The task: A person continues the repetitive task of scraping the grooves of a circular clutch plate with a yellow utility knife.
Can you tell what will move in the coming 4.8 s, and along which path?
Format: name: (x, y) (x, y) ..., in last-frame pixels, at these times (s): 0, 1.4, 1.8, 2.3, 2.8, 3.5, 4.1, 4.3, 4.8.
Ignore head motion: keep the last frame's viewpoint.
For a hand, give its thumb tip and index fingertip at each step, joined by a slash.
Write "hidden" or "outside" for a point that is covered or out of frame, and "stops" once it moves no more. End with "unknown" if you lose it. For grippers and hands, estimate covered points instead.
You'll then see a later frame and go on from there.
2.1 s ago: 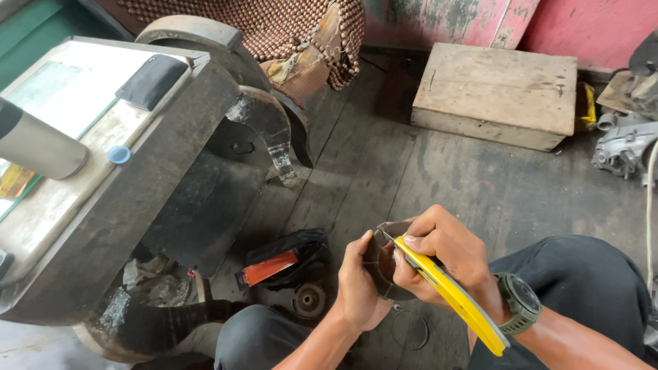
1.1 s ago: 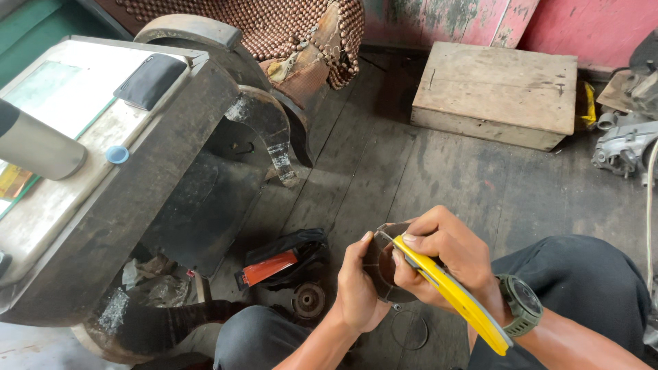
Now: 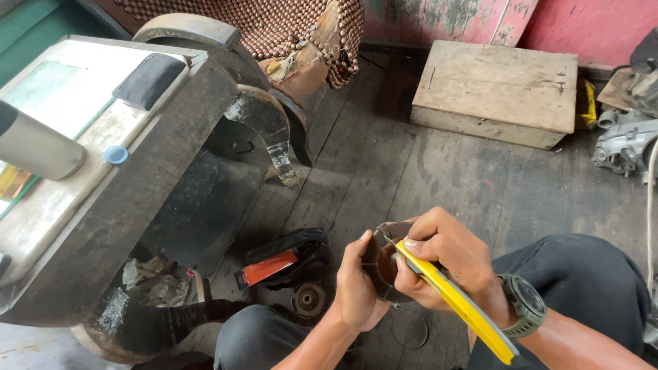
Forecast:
yellow utility knife: (456, 299) (490, 281) (502, 271) (491, 273) (484, 260) (508, 242) (506, 248) (499, 250) (463, 265)
ring-shaped grooved clutch plate: (396, 262) (399, 262) (403, 270) (402, 266) (407, 268) (407, 260) (399, 245) (394, 242) (390, 243)
left hand: (370, 229)/(422, 227) (353, 214)/(428, 222) (352, 218)/(435, 236) (354, 216)/(432, 230) (356, 216)/(432, 237) (364, 216)/(431, 208) (362, 229)/(404, 191) (364, 229)/(402, 192) (354, 214)/(402, 196)
right hand: (399, 250)/(412, 252) (425, 241)/(438, 236) (442, 243)/(454, 231) (424, 251)/(435, 234) (417, 232)/(426, 222) (443, 212)/(457, 198) (442, 216)/(459, 203) (437, 216)/(455, 207) (405, 240)/(412, 226)

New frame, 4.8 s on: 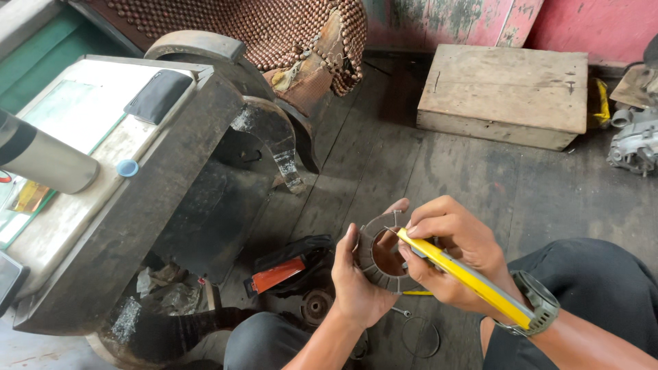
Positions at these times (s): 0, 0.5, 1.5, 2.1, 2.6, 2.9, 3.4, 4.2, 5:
yellow utility knife: (464, 274) (454, 279) (452, 288) (451, 294) (452, 294) (448, 299) (436, 301) (445, 305) (443, 298)
left hand: (355, 223)/(404, 204) (354, 226)/(410, 212) (352, 227)/(412, 210) (353, 231)/(411, 211) (352, 233)/(412, 214) (354, 238)/(408, 213) (352, 241)/(407, 218) (357, 244)/(416, 219) (358, 244)/(415, 221)
right hand: (405, 249)/(412, 235) (396, 250)/(403, 237) (396, 252)/(403, 243) (399, 253)/(405, 249) (396, 253)/(403, 248) (394, 255)/(405, 252) (393, 251)/(401, 254) (397, 260)/(413, 260) (395, 250)/(407, 251)

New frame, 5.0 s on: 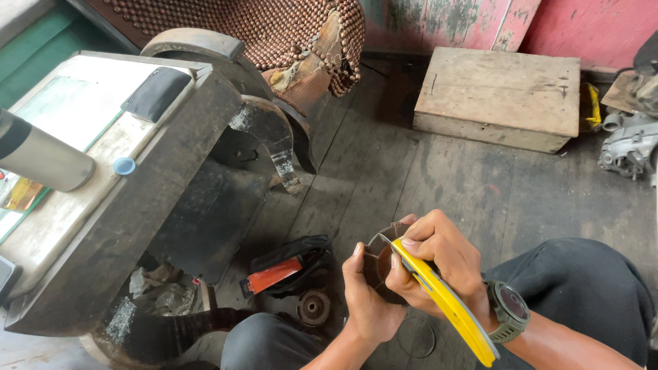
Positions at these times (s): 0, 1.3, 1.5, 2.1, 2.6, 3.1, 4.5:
left hand: (359, 244)/(415, 222) (356, 241)/(411, 230) (354, 243)/(410, 221) (358, 241)/(410, 245) (360, 242)/(415, 223) stops
right hand: (397, 250)/(409, 252) (396, 260)/(411, 259) (393, 266)/(409, 266) (397, 257)/(408, 263) (396, 265)/(409, 267) (393, 257)/(407, 260) (399, 260)/(416, 264)

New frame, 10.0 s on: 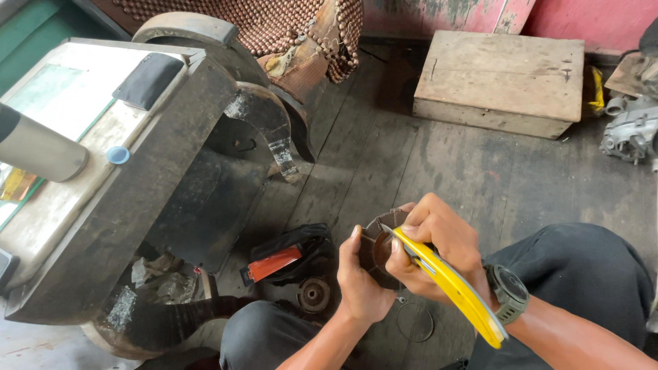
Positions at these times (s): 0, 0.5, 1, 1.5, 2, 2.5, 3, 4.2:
yellow utility knife: (451, 283) (447, 283) (445, 285) (447, 281) (442, 282) (445, 286) (492, 266) (468, 265)
left hand: (359, 227)/(414, 209) (357, 229)/(413, 209) (358, 229)/(407, 218) (357, 227)/(409, 211) (358, 228)/(413, 210) (356, 227)/(409, 211) (358, 222)/(416, 211) (360, 221)/(398, 225)
right hand: (395, 238)/(412, 242) (392, 240)/(407, 240) (393, 245)/(407, 243) (393, 238)/(403, 241) (397, 236)/(404, 241) (394, 242)/(407, 241) (423, 234)/(437, 222) (399, 230)/(410, 229)

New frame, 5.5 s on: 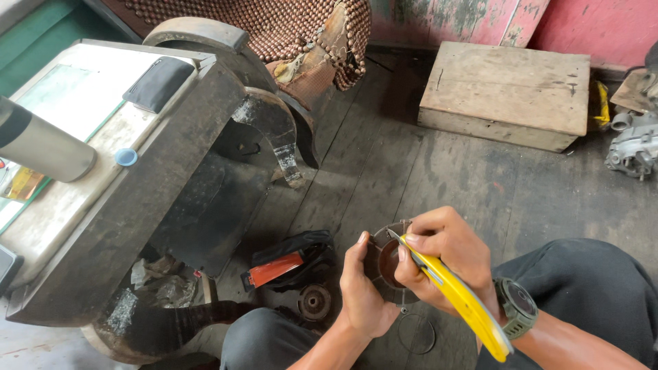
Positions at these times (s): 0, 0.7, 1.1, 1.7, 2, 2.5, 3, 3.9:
yellow utility knife: (459, 293) (452, 300) (454, 299) (453, 298) (454, 299) (451, 310) (455, 313) (460, 302)
left hand: (366, 233)/(408, 240) (367, 233)/(418, 227) (366, 235)/(409, 245) (366, 235)/(410, 245) (363, 235)/(407, 244) (362, 235)/(421, 220) (361, 234)/(420, 220) (366, 232)/(421, 230)
right hand: (403, 245)/(409, 245) (401, 251)/(409, 251) (403, 247)/(407, 242) (403, 245)/(406, 244) (402, 250)/(405, 245) (400, 261)/(405, 255) (402, 263)/(408, 258) (405, 253)/(408, 247)

